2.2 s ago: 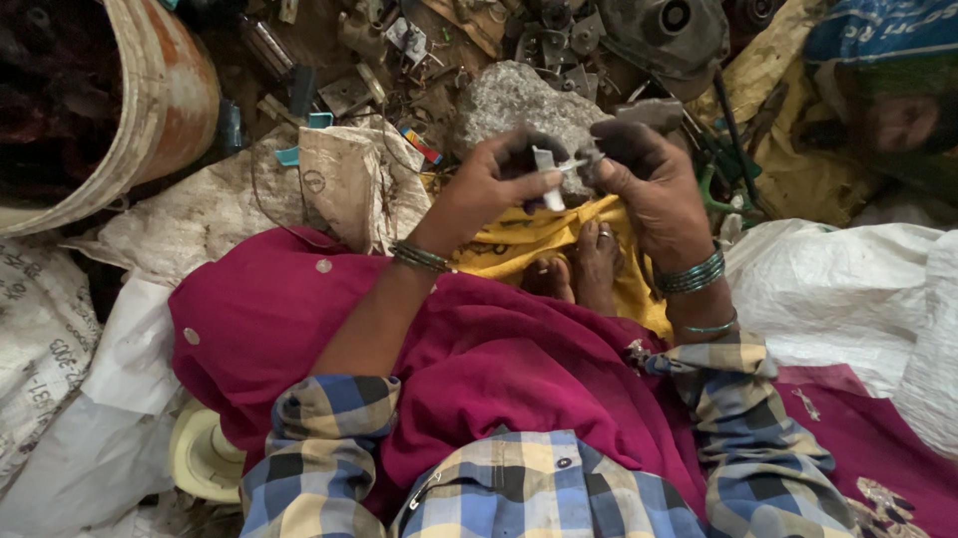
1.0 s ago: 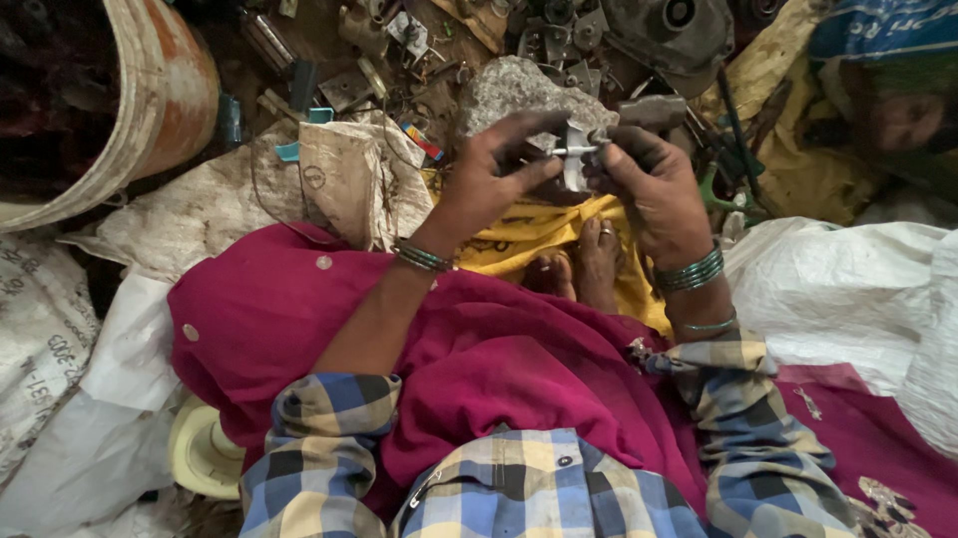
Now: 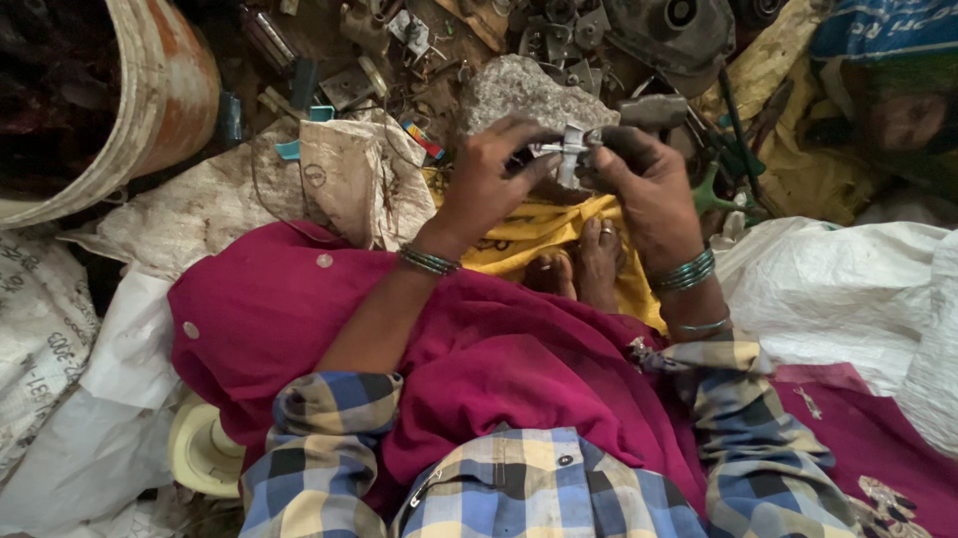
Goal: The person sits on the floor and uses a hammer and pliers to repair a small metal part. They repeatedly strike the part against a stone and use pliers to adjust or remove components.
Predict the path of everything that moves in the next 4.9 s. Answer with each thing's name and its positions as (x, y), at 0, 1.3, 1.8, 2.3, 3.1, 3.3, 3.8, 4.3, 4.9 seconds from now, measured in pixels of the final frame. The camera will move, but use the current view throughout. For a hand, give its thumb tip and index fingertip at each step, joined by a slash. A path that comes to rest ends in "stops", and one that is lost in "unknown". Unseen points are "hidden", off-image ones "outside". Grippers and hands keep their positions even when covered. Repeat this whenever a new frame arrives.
small metal blade assembly with shaft: (570, 152) (514, 152) (515, 149) (499, 149) (484, 141) (490, 145) (489, 143) (488, 144) (481, 134)
hammer: (654, 120) (654, 120) (672, 124) (654, 122) (616, 57) (550, 95) (639, 60) (580, 75) (551, 97)
left hand: (557, 158)/(549, 135) (518, 162)/(502, 159) (515, 159)/(501, 159) (496, 158)/(481, 165) (489, 149)/(477, 151) (488, 150)/(478, 153) (493, 146)/(478, 152) (490, 153)/(477, 162) (483, 152)/(471, 157)
right hand: (603, 152)/(593, 136) (693, 168)/(714, 170) (670, 198)/(698, 198) (653, 154)/(639, 167) (582, 209)/(610, 173) (546, 224)/(563, 191) (582, 208)/(612, 184) (563, 213)/(591, 180) (549, 219)/(572, 177)

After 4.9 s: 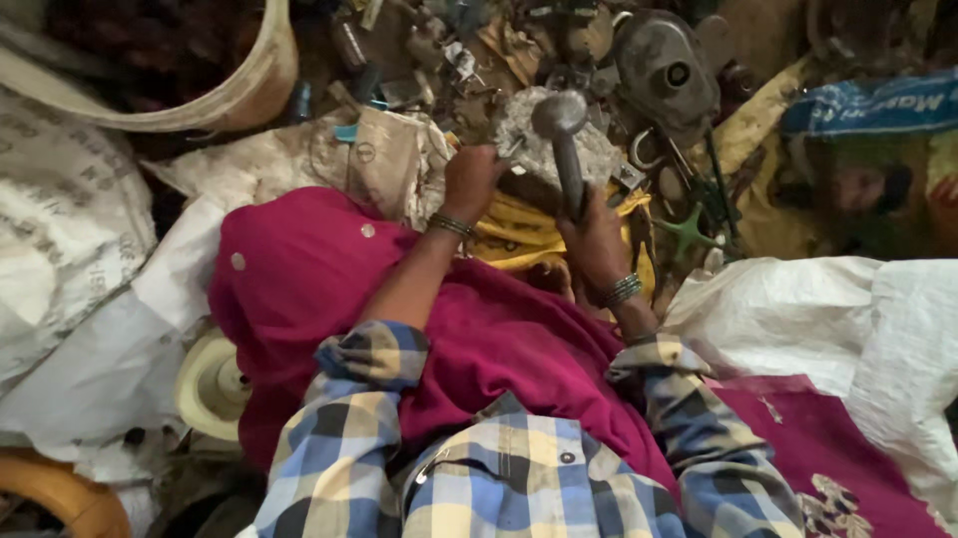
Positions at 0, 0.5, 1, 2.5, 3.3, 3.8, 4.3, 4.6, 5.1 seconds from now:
small metal blade assembly with shaft: (507, 152) (517, 164) (511, 156) (509, 158) (508, 157) (508, 161) (492, 168) (509, 151) (496, 146)
hammer: (563, 142) (580, 136) (580, 129) (688, 103) (783, 137) (685, 90) (602, 136) (840, 122) (654, 103)
left hand: (507, 167)/(496, 171) (519, 171)/(479, 119) (513, 153)/(498, 150) (506, 157)/(495, 151) (505, 152)/(493, 146) (503, 154)/(488, 147) (499, 154)/(478, 133) (504, 152)/(491, 145) (502, 151)/(483, 143)
right hand: (560, 222)/(583, 188) (567, 216)/(590, 190) (565, 209)/(590, 184) (616, 204)/(651, 189) (637, 196)/(666, 185) (617, 199)/(641, 182) (581, 211)/(604, 181) (691, 171)/(730, 152) (613, 197)/(637, 176)

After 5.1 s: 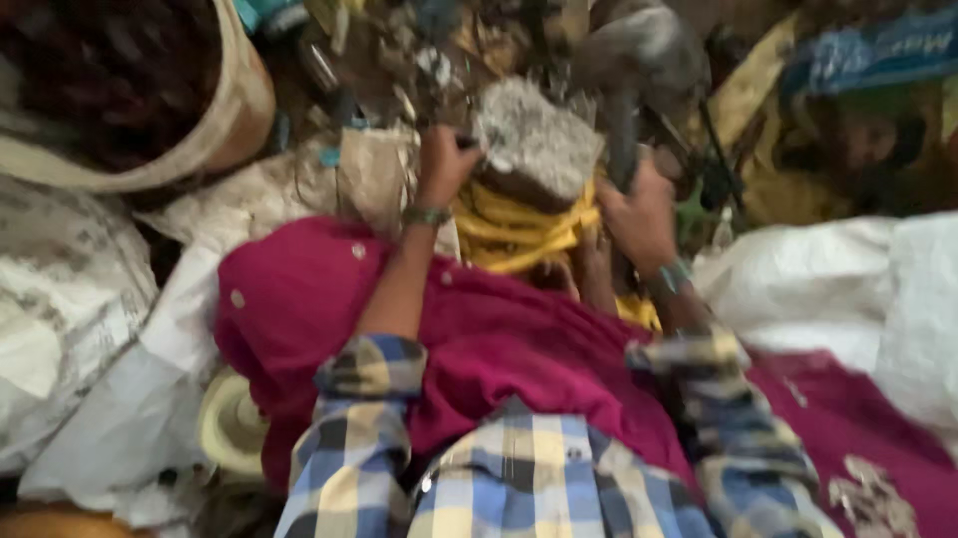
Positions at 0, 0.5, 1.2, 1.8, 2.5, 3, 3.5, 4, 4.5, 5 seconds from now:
small metal blade assembly with shaft: (482, 146) (493, 158) (498, 162) (467, 152) (516, 163) (564, 166) (572, 168) (563, 162) (560, 169) (499, 139)
hammer: (632, 87) (543, 147) (594, 118) (652, 117) (637, 171) (621, 143) stops
small silver metal nut: hidden hidden hidden hidden hidden hidden hidden hidden (586, 158) (585, 130)
left hand: (488, 152)/(468, 145) (492, 156)/(480, 149) (490, 159)/(476, 155) (480, 162)/(465, 151) (506, 169)/(501, 158) (550, 166)/(547, 159) (559, 172)/(554, 161) (567, 178)/(560, 144) (560, 178)/(554, 156) (527, 136)/(522, 121)
right hand: (601, 188)/(624, 164) (560, 210)/(580, 184) (579, 222)/(601, 196) (626, 178)/(643, 156) (627, 213)/(631, 218) (602, 164)/(591, 161) (589, 168)/(588, 164) (585, 170)/(586, 162) (584, 170)/(579, 161) (575, 132)/(568, 131)

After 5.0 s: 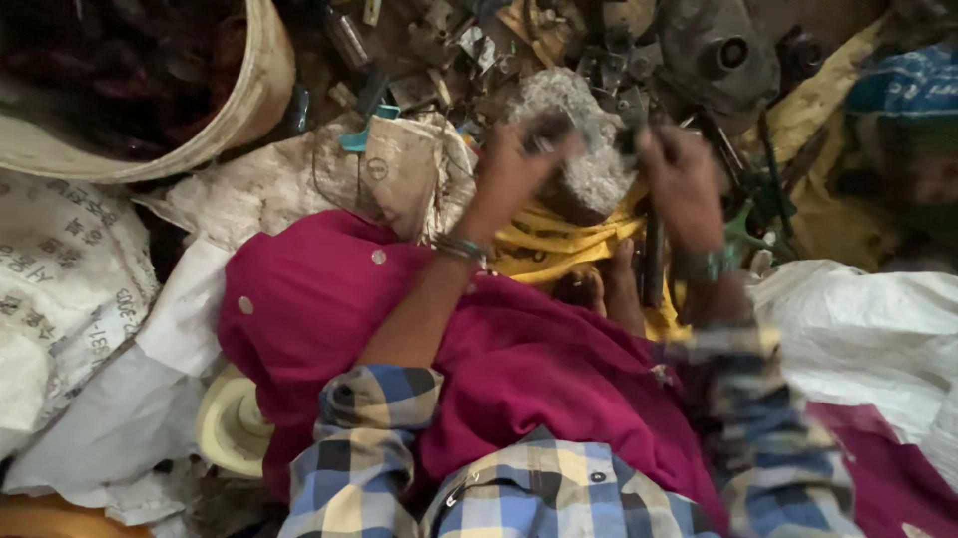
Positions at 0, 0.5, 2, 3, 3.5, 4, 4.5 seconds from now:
small metal blade assembly with shaft: (545, 139) (455, 40) (531, 128) (491, 124) (737, 106) (951, 176) (808, 189)
small silver metal nut: (644, 138) hidden (859, 168) hidden hidden hidden hidden
left hand: (578, 140)/(573, 120) (454, 46)/(447, 27) (534, 122)/(532, 114) (491, 117)/(489, 109) (728, 108)/(726, 96) (940, 172)/(940, 157) (790, 173)/(809, 152)
right hand: (632, 139)/(623, 135) (502, 48)/(507, 39) (911, 157)/(857, 166) outside outside outside (870, 181)/(863, 163)

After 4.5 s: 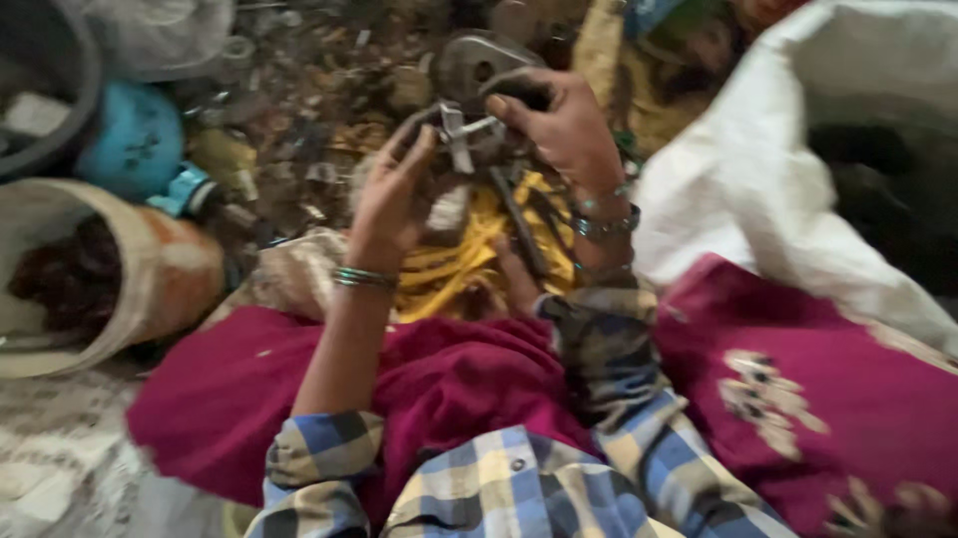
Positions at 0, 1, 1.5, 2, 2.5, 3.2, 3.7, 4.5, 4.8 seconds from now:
small metal blade assembly with shaft: (463, 134) (439, 163) (435, 160) (446, 147) (444, 157) (440, 153) (440, 153) (421, 165) (407, 194)
left hand: (429, 134)/(442, 111) (423, 164)/(433, 153) (414, 162)/(425, 148) (425, 170)/(411, 118) (447, 187)/(422, 127) (424, 166)/(414, 147) (428, 167)/(416, 148) (429, 174)/(419, 155) (406, 192)/(408, 187)
right hand: (493, 103)/(490, 94) (464, 148)/(458, 146) (455, 154)/(455, 148) (469, 140)/(462, 141) (469, 137)/(461, 143) (467, 134)/(459, 142) (459, 132)/(451, 140) (450, 151)/(445, 149) (469, 163)/(474, 149)

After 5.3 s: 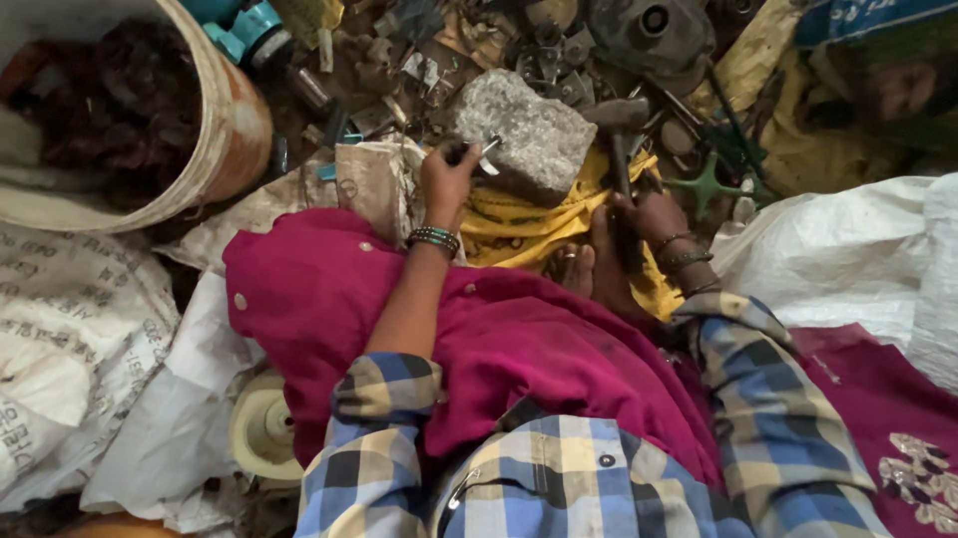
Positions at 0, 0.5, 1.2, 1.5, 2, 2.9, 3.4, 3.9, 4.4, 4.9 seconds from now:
small metal blade assembly with shaft: (484, 157) (474, 148) (470, 145) (468, 145) (473, 147) (473, 140) (485, 151) (490, 149) (493, 135) (459, 133)
hammer: (618, 146) (609, 155) (594, 90) (527, 143) (540, 123) (551, 130) (610, 150) stops
dark metal pliers: hidden hidden (651, 218) (651, 218) (651, 218) (651, 218) (651, 218) (651, 218) (656, 214) (685, 64)
left hand: (479, 146)/(474, 147) (476, 141)/(471, 141) (469, 137)/(470, 141) (470, 139)/(468, 139) (470, 136)/(468, 137) (475, 136)/(470, 138) (484, 143)/(477, 132) (479, 124)/(487, 136) (486, 110)/(498, 127) (451, 97)/(464, 113)
right hand: (615, 199)/(636, 211) (614, 167)/(603, 181) (577, 173)/(592, 151) (530, 210)/(546, 184) (537, 200)/(551, 166) (551, 192)/(556, 185) (608, 165)/(604, 177) (653, 193)/(650, 182) (654, 222)/(670, 219) (682, 121)/(675, 94)

